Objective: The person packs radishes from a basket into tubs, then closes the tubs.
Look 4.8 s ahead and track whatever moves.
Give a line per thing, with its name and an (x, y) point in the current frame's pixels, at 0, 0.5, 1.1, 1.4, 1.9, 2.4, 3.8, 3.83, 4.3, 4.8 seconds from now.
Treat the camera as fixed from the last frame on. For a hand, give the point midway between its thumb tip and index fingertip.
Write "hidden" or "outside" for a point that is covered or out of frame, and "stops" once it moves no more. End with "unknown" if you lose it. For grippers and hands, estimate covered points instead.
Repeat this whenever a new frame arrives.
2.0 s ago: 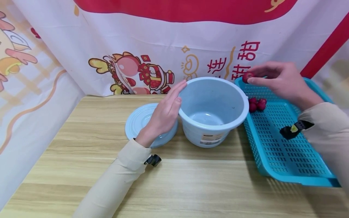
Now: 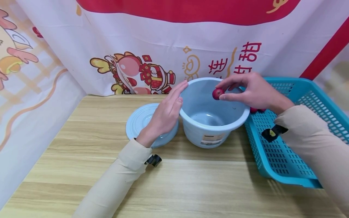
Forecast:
small red radish: (218, 94) (218, 94) (218, 95) (217, 96) (211, 116) stops
right hand: (217, 92) (217, 93) (217, 93) (216, 93) (216, 94) (224, 86) (263, 94) (262, 94) (260, 102) (258, 104)

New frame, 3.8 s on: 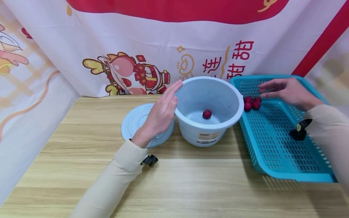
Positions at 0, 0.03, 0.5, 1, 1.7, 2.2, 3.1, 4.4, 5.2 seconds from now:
small red radish: (256, 105) (256, 105) (256, 105) (256, 105) (255, 104) (257, 97) (260, 79) (227, 77) (217, 89)
right hand: (256, 91) (256, 92) (254, 100) (252, 102) (251, 102) (253, 95) (259, 76) (226, 76) (216, 88)

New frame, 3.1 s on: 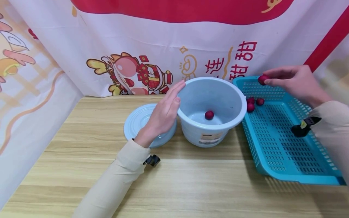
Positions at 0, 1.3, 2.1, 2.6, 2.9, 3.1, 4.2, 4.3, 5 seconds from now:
small red radish: (263, 80) (230, 78) (220, 90) (219, 92) (219, 92) (219, 92) (218, 94) (217, 95) (208, 123)
right hand: (262, 76) (229, 77) (219, 89) (218, 90) (217, 90) (217, 91) (215, 92) stops

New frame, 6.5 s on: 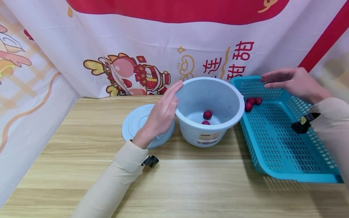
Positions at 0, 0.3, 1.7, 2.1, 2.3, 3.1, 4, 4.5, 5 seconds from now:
small red radish: (258, 101) (258, 101) (259, 103) (259, 99) (257, 95) (252, 80) (222, 80) (211, 90) (208, 97)
right hand: (259, 81) (259, 87) (254, 101) (255, 97) (254, 93) (251, 77) (221, 78) (209, 89) (205, 96)

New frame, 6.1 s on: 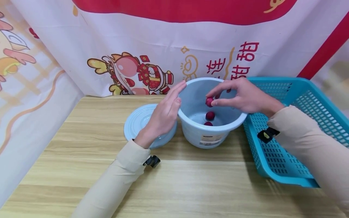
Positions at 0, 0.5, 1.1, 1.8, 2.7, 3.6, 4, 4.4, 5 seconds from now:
small red radish: (210, 102) (210, 102) (191, 119) stops
small red radish: (252, 108) (252, 108) (252, 108) (252, 108) (252, 108) (252, 108) (252, 108) (254, 105) (259, 89)
right hand: (208, 101) (207, 101) (208, 102) (226, 85) (254, 92) (248, 106) (249, 106) (250, 103) (256, 86)

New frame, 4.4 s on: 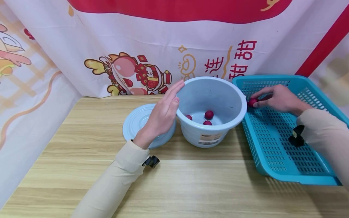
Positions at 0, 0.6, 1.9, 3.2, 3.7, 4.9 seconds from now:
small red radish: (253, 103) (258, 87) (236, 75) (213, 94) (211, 98) (210, 100)
right hand: (249, 101) (255, 84) (235, 73) (212, 92) (210, 96) (210, 99)

